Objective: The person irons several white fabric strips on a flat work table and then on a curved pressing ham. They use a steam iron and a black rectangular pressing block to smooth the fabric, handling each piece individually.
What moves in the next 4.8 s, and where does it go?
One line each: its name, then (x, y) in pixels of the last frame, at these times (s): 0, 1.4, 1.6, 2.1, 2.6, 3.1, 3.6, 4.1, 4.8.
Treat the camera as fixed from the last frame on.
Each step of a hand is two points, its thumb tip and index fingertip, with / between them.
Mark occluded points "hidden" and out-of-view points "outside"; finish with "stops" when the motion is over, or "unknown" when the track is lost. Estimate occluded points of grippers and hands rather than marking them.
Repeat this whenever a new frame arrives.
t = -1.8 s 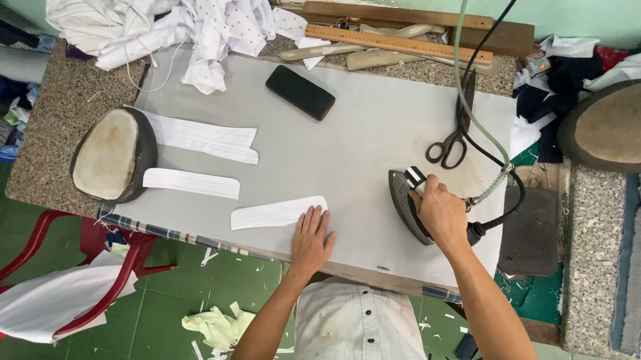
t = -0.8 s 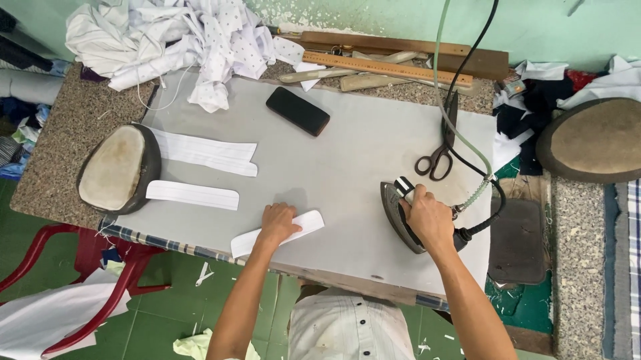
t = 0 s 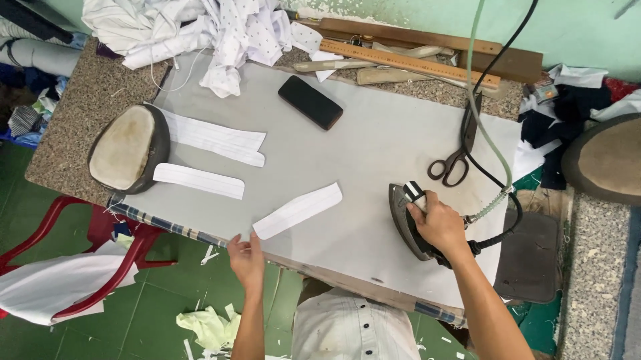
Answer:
steam iron: (423, 222) (387, 219) (384, 216) (388, 218) (367, 211) (331, 196) (328, 194) (319, 183) (301, 165)
white fabric cuff strip: (297, 210) (284, 213) (286, 213) (291, 204) (318, 220) stops
left hand: (254, 235)/(239, 239) (256, 264)/(277, 228) (270, 260)/(277, 241) (296, 251)/(300, 241) (313, 219)/(305, 200) (311, 215)/(301, 191) (309, 202)/(295, 186) (311, 202)/(296, 185) (310, 203)/(293, 191)
right hand: (410, 207)/(426, 198) (380, 264)/(397, 219) (379, 210)/(403, 196) (375, 214)/(396, 201) (355, 208)/(368, 190) (316, 194)/(333, 182) (315, 196)/(330, 183) (308, 186)/(324, 171) (285, 170)/(297, 155)

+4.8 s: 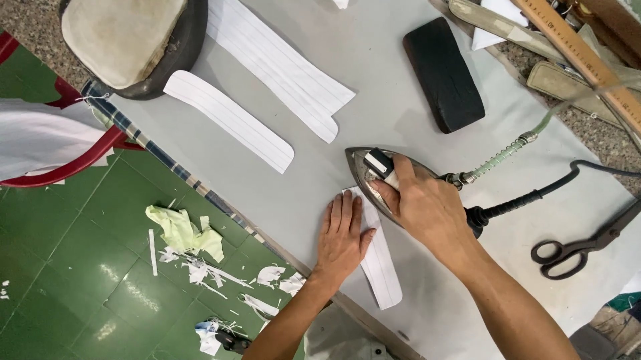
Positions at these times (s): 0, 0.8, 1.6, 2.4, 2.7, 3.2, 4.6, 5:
steam iron: (401, 187) (395, 191) (394, 197) (408, 204) (410, 203) (409, 217) (479, 295) (457, 286)
black rectangular pressing block: (444, 75) (444, 75) (444, 75) (444, 75) (437, 84) (378, 134) (326, 104) (326, 104)
white fabric cuff strip: (374, 248) (374, 250) (375, 251) (373, 255) (373, 255) (373, 255) (372, 277) (371, 275)
left hand: (375, 227)/(359, 198) (376, 229)/(358, 199) (372, 234)/(355, 207) (415, 98)/(435, 78) (434, 119)/(463, 81) (368, 166)/(377, 126) (385, 290)/(389, 258) (385, 254)/(379, 225)
right hand: (376, 186)/(397, 163) (375, 195)/(397, 172) (374, 210)/(390, 180) (363, 219)/(386, 203) (360, 212)/(379, 194) (368, 228)/(391, 215) (462, 293)/(479, 268) (441, 288)/(463, 265)

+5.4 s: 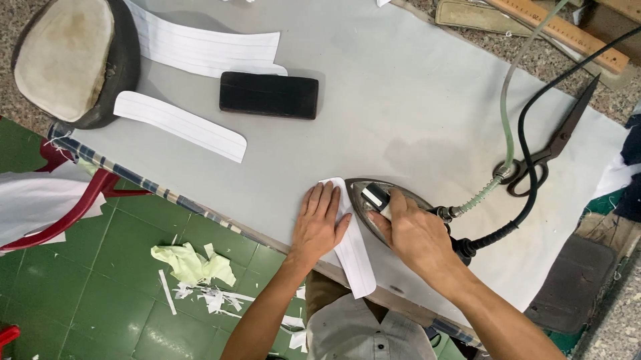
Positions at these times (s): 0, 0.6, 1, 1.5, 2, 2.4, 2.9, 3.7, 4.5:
steam iron: (396, 213) (395, 218) (446, 239) (449, 245) (446, 247) (424, 222) (378, 107) (354, 92) (354, 87)
white fabric cuff strip: (348, 238) (352, 245) (347, 239) (342, 237) (350, 137) (360, 202) (360, 202) (361, 203) (364, 207)
left hand: (351, 212)/(339, 187) (346, 219)/(342, 195) (354, 225)/(362, 213) (341, 230)/(355, 214) (339, 150)/(338, 138) (306, 196)/(302, 188) (308, 118)/(287, 86) (363, 198)/(355, 162) (339, 214)/(336, 197)
right hand: (372, 217)/(392, 197) (372, 216)/(392, 212) (446, 218)/(463, 233) (454, 224)/(466, 235) (451, 235)/(466, 216) (416, 216)/(433, 203) (362, 85)/(385, 82) (343, 51)/(367, 50) (394, 235)/(394, 232)

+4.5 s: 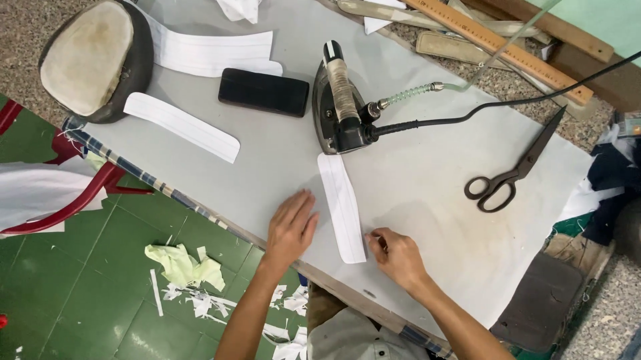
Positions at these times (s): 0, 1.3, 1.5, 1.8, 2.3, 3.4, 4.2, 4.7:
steam iron: (340, 102) (340, 102) (340, 102) (340, 102) (340, 102) (340, 102) (344, 141) (348, 141)
left hand: (318, 214)/(316, 197) (346, 206)/(345, 181) (348, 206)/(346, 180) (343, 203)/(341, 179) (347, 207)/(347, 183) (349, 215)/(349, 192) (354, 227)/(352, 206) (352, 237)/(346, 214)
right hand: (370, 239)/(371, 237) (354, 245)/(360, 252) (356, 245)/(361, 253) (351, 243)/(355, 249) (356, 239)/(357, 247) (357, 246)/(358, 248) (347, 160)/(354, 125) (367, 255)/(365, 251)

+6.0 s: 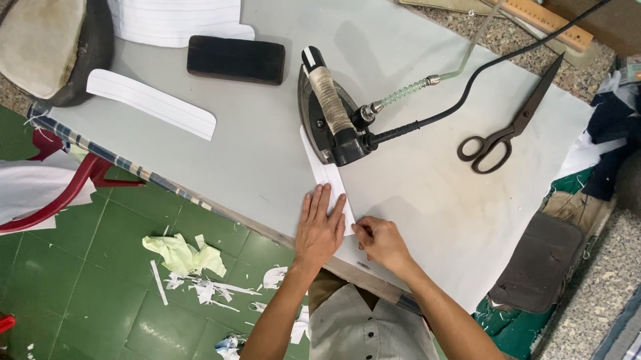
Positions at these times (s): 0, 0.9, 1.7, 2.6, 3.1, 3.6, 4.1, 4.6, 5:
steam iron: (332, 108) (332, 111) (355, 223) (357, 220) (355, 220) (357, 219) (427, 232) stops
black rectangular pressing block: (236, 60) (236, 60) (236, 60) (264, 91) (308, 117) (313, 123) (353, 218) (354, 62) (354, 62)
white fabric cuff strip: (330, 183) (329, 182) (329, 169) (327, 169) (327, 169) (327, 169) (327, 169) (327, 169) (329, 174)
left hand: (343, 214)/(347, 194) (360, 253)/(358, 228) (322, 158)/(329, 131) (286, 113)/(295, 76) (293, 134)/(338, 130) (291, 134)/(340, 130) (332, 227)/(373, 227) (326, 255)/(330, 243) (343, 244)/(336, 231)
right hand: (355, 227)/(354, 231) (339, 138)/(337, 119) (340, 213)/(365, 218) (341, 204)/(362, 217) (343, 205)/(361, 216) (344, 206)/(362, 217) (448, 246)/(473, 237) (430, 285)/(436, 263) (433, 288)/(433, 264)

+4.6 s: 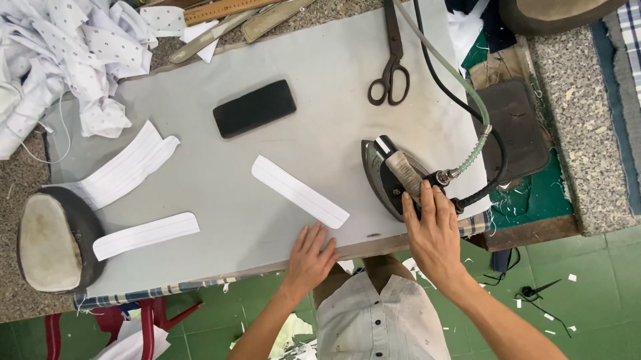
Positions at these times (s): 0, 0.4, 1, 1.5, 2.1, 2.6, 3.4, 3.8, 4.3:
steam iron: (399, 178) (398, 178) (395, 181) (334, 209) (280, 208) (233, 207) (245, 212) (292, 211) (350, 214)
black rectangular pressing block: (254, 108) (254, 108) (254, 108) (254, 108) (254, 108) (257, 104) (127, 278) (223, 229) (251, 214)
white fabric cuff strip: (299, 192) (300, 192) (287, 211) (276, 212) (233, 205) hidden hidden (255, 218) (255, 218)
left hand: (339, 252)/(335, 240) (343, 234)/(333, 228) (228, 236)/(209, 226) (277, 226)/(256, 207) (246, 220)/(235, 202) (245, 136)/(234, 96) (161, 299)/(154, 264) (242, 232)/(222, 212) (261, 229)/(268, 202)
right hand: (418, 214)/(406, 195) (420, 215)/(404, 197) (390, 169)/(395, 169) (324, 224)/(326, 197) (266, 224)/(282, 208) (221, 223)/(230, 206) (224, 229)/(233, 213) (271, 230)/(283, 213) (324, 230)/(337, 212)

